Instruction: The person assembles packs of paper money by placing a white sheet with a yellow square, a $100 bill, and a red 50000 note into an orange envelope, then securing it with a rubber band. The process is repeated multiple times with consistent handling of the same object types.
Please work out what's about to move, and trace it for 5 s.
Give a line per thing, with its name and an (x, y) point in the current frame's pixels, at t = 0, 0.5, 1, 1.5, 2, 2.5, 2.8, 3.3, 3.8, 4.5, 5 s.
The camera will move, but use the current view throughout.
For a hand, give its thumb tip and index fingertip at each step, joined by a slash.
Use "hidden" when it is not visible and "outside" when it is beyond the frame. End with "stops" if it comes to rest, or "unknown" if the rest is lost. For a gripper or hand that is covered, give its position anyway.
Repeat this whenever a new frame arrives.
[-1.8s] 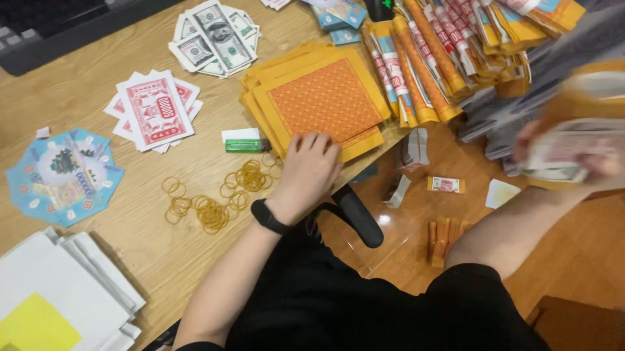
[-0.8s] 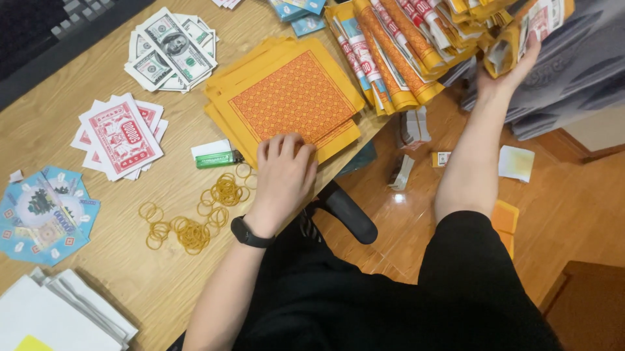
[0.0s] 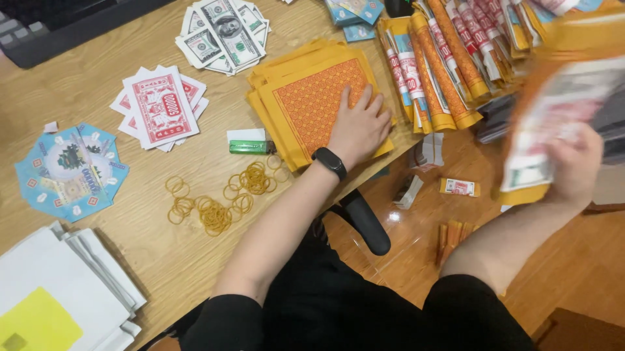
banded orange paper money pack: (557, 112) (385, 76) (379, 69) (369, 103) stops
orange patterned paper sheet: (317, 105) (317, 105) (317, 105) (317, 105) (332, 94) (250, 36) (213, 191) (215, 196) (216, 144) (230, 193) (215, 194)
white sheet with yellow square: (39, 317) (39, 317) (39, 317) (39, 317) (39, 317) (39, 317) (39, 317) (37, 331) (150, 281) (197, 212) (194, 212)
left hand: (393, 126)/(387, 112) (380, 124)/(373, 113) (373, 130)/(375, 108) (220, 233)/(218, 211) outside outside (9, 310)/outside (4, 318)/outside (68, 283)/(71, 270) (146, 206)/(136, 195) (210, 227)/(200, 222)
right hand: (547, 144)/(539, 132) (402, 74)/(403, 55) (378, 94)/(376, 92) (310, 167)/(301, 139) (332, 157)/(307, 140) (251, 137)/(228, 114) (197, 260)/(169, 262) (217, 254)/(193, 255) (190, 241)/(178, 200) (219, 187)/(209, 155) (208, 171)/(220, 150)

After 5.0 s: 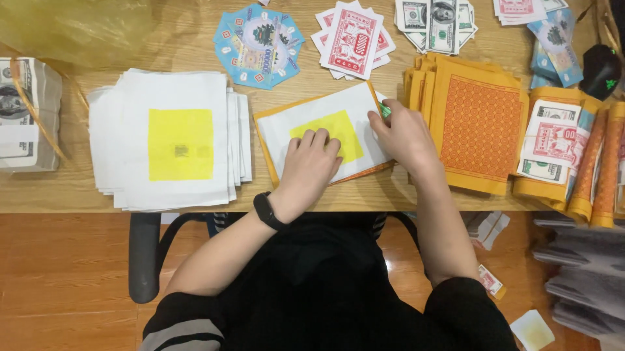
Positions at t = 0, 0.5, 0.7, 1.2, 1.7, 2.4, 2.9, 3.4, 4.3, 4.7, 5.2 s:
orange patterned paper sheet: (320, 138) (309, 139) (308, 140) (369, 120) (373, 122) (400, 210) (351, 152) (308, 156) (329, 135) (337, 135) (264, 126)
white sheet with yellow square: (324, 139) (301, 142) (314, 142) (370, 126) (368, 136) (462, 192) (387, 118) (330, 108) (357, 94) hidden hidden
$100 bill: (442, 20) (442, 20) (442, 20) (442, 20) (442, 20) (442, 20) (442, 20) (438, 24) (434, 9) (337, 142) (267, 131)
left hand: (336, 160)/(333, 150) (333, 160)/(332, 152) (334, 163)/(335, 148) (312, 130)/(283, 98) (328, 131)/(322, 127) (380, 194)/(386, 181) (346, 145)/(352, 136) (303, 145)/(308, 133) (327, 118)/(326, 104) (336, 122)/(333, 107) (254, 128)/(250, 102)
right hand: (371, 115)/(383, 105) (344, 155)/(337, 133) (353, 141)/(352, 116) (421, 118)/(423, 97) (409, 145)/(414, 115) (436, 170)/(417, 172) (354, 135)/(374, 96) (447, 7)/(448, 19) (444, 12)/outside (348, 142)/(348, 147) (304, 128)/(276, 122)

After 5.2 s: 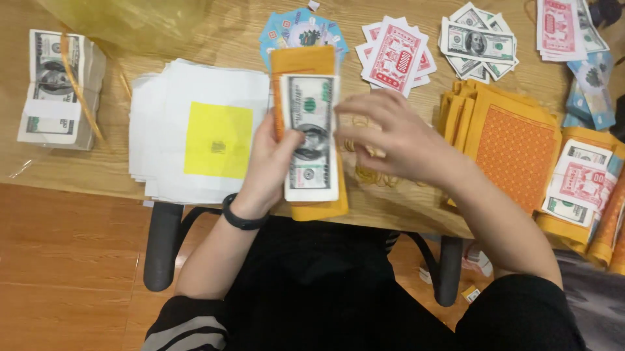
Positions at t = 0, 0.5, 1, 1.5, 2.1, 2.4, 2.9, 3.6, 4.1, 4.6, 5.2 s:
orange patterned paper sheet: (311, 134) (205, 105) (212, 103) (279, 120) (288, 137) (274, 131) (265, 121) (277, 126) (344, 135) (380, 152) (376, 157)
white sheet with yellow square: hidden hidden hidden (282, 85) (281, 130) (271, 124) (280, 102) (294, 105) (380, 92) (398, 105) (414, 117)
$100 bill: (311, 138) (194, 110) (195, 108) (262, 134) (305, 170) (294, 158) (264, 145) (267, 150) (330, 143) (379, 161) (385, 159)
blue paper banknote: (306, 34) (300, 49) (298, 52) (323, 100) (340, 140) hidden hidden hidden hidden hidden hidden
red 50000 note: (394, 56) (394, 56) (394, 56) (394, 56) (394, 56) (392, 57) (397, 51) (405, 60) (442, 56) (419, 142) (430, 165)
left hand: (301, 135)/(300, 108) (201, 114)/(193, 81) (206, 113)/(198, 77) (271, 120)/(280, 97) (315, 139)/(312, 110) (294, 140)/(294, 114) (276, 136)/(267, 112) (278, 138)/(273, 115) (336, 137)/(334, 108) (367, 151)/(367, 121) (375, 148)/(371, 117)
right hand: (352, 141)/(329, 133) (311, 57)/(284, 38) (306, 66)/(307, 43) (341, 102)/(329, 114) (324, 140)/(318, 129) (383, 32)/(396, 31) (378, 53)/(393, 41) (391, 35)/(407, 42) (467, 83)/(468, 72) (410, 148)/(417, 129) (409, 179)/(420, 157)

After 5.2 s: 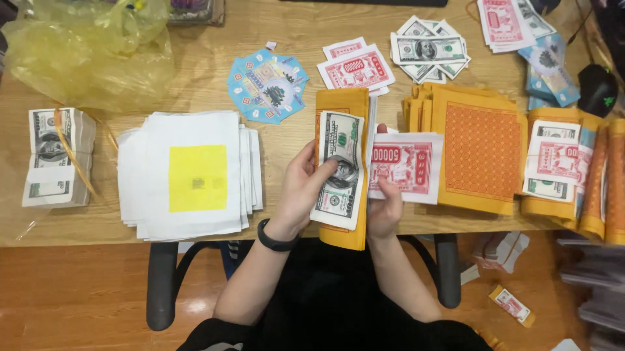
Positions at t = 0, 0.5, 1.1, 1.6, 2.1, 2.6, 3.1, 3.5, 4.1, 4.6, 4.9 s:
orange patterned paper sheet: (344, 169) (347, 176) (367, 182) (340, 181) (311, 179) (345, 195) (331, 194) (340, 181) (316, 142) (366, 163) (372, 151)
white sheet with yellow square: (371, 127) hidden hidden hidden hidden hidden hidden (334, 154) (305, 151) hidden hidden
$100 bill: (339, 169) (344, 177) (365, 187) (340, 186) (311, 182) (340, 200) (327, 197) (337, 191) (326, 160) (354, 158) (370, 156)
red 50000 note: (405, 168) (352, 191) (369, 197) (343, 194) (315, 190) (344, 215) (334, 214) (337, 207) (349, 193) (360, 182) (366, 175)
yellow rubber band: hidden hidden hidden hidden (350, 168) (330, 142) (332, 198) (336, 195) (344, 187) (351, 181) (355, 176)
left hand: (337, 160)/(330, 134) (331, 173)/(325, 140) (349, 196)/(346, 159) (326, 174)/(328, 159) (290, 169)/(302, 158) (326, 191)/(337, 183) (314, 185)/(328, 171) (320, 197)/(322, 174) (331, 194)/(324, 195) (265, 227)/(275, 205) (330, 192)/(325, 145)
right hand: (382, 184)/(389, 162) (340, 254)/(348, 168) (357, 184)/(371, 162) (372, 171)/(339, 168) (350, 168)/(351, 166) (341, 196)/(340, 187) (381, 178)/(378, 145) (340, 203)/(348, 178) (333, 182)/(336, 181) (346, 190)/(369, 174) (368, 163)/(375, 150)

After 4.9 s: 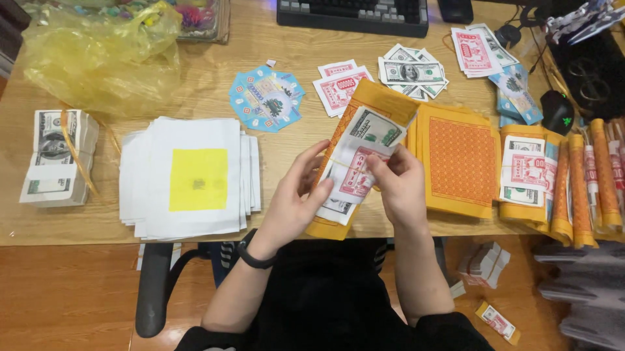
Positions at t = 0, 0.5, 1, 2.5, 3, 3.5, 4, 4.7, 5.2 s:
orange patterned paper sheet: (361, 161) (353, 152) (312, 134) (514, 169) stops
$100 bill: (359, 166) (350, 159) (298, 141) (523, 164) stops
red 50000 note: (359, 174) (354, 166) (318, 144) (535, 158) stops
yellow rubber band: (352, 169) (345, 157) (326, 139) hidden hidden hidden hidden hidden hidden
orange patterned paper sheet: (457, 161) (457, 161) (457, 161) (454, 157) (463, 157) (348, 155) (316, 171) stops
left hand: (330, 180)/(325, 139) (323, 171)/(318, 139) (320, 158)/(299, 135) (315, 175)/(317, 153) (132, 157)/(130, 155) (150, 160)/(133, 154) (160, 163)/(160, 155) (167, 181)/(176, 170) (155, 164)/(152, 147)
right hand: (363, 158)/(369, 147) (362, 155)/(362, 153) (355, 185)/(360, 163) (477, 152)/(490, 151) (489, 144)/(501, 135) (369, 140)/(372, 128) (319, 153)/(307, 145) (241, 152)/(229, 144) (214, 158)/(205, 152)

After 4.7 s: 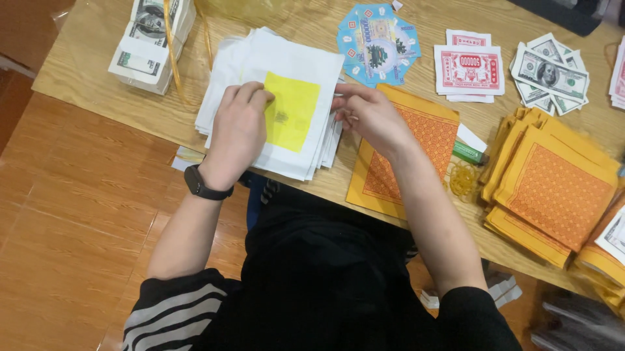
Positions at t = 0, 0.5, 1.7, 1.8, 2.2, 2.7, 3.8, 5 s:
orange patterned paper sheet: (405, 154) (405, 154) (405, 154) (405, 154) (406, 153) (423, 162) (519, 208) (394, 157)
white sheet with yellow square: (286, 111) (288, 109) (410, 156) (408, 156) (409, 157) (423, 163) (466, 255) (413, 186)
left hand: (259, 108)/(270, 99) (262, 89)/(266, 69) (412, 170)/(421, 161) (406, 171)/(414, 162) (403, 170)/(411, 160) (416, 167)/(422, 152) (425, 216)/(458, 187) (409, 143)/(413, 136)
right hand: (345, 106)/(332, 91) (320, 103)/(312, 94) (438, 115)/(439, 101) (420, 108)/(424, 92) (408, 115)/(425, 106) (447, 116)/(461, 116) (573, 171)/(561, 171) (558, 72)/(557, 56)

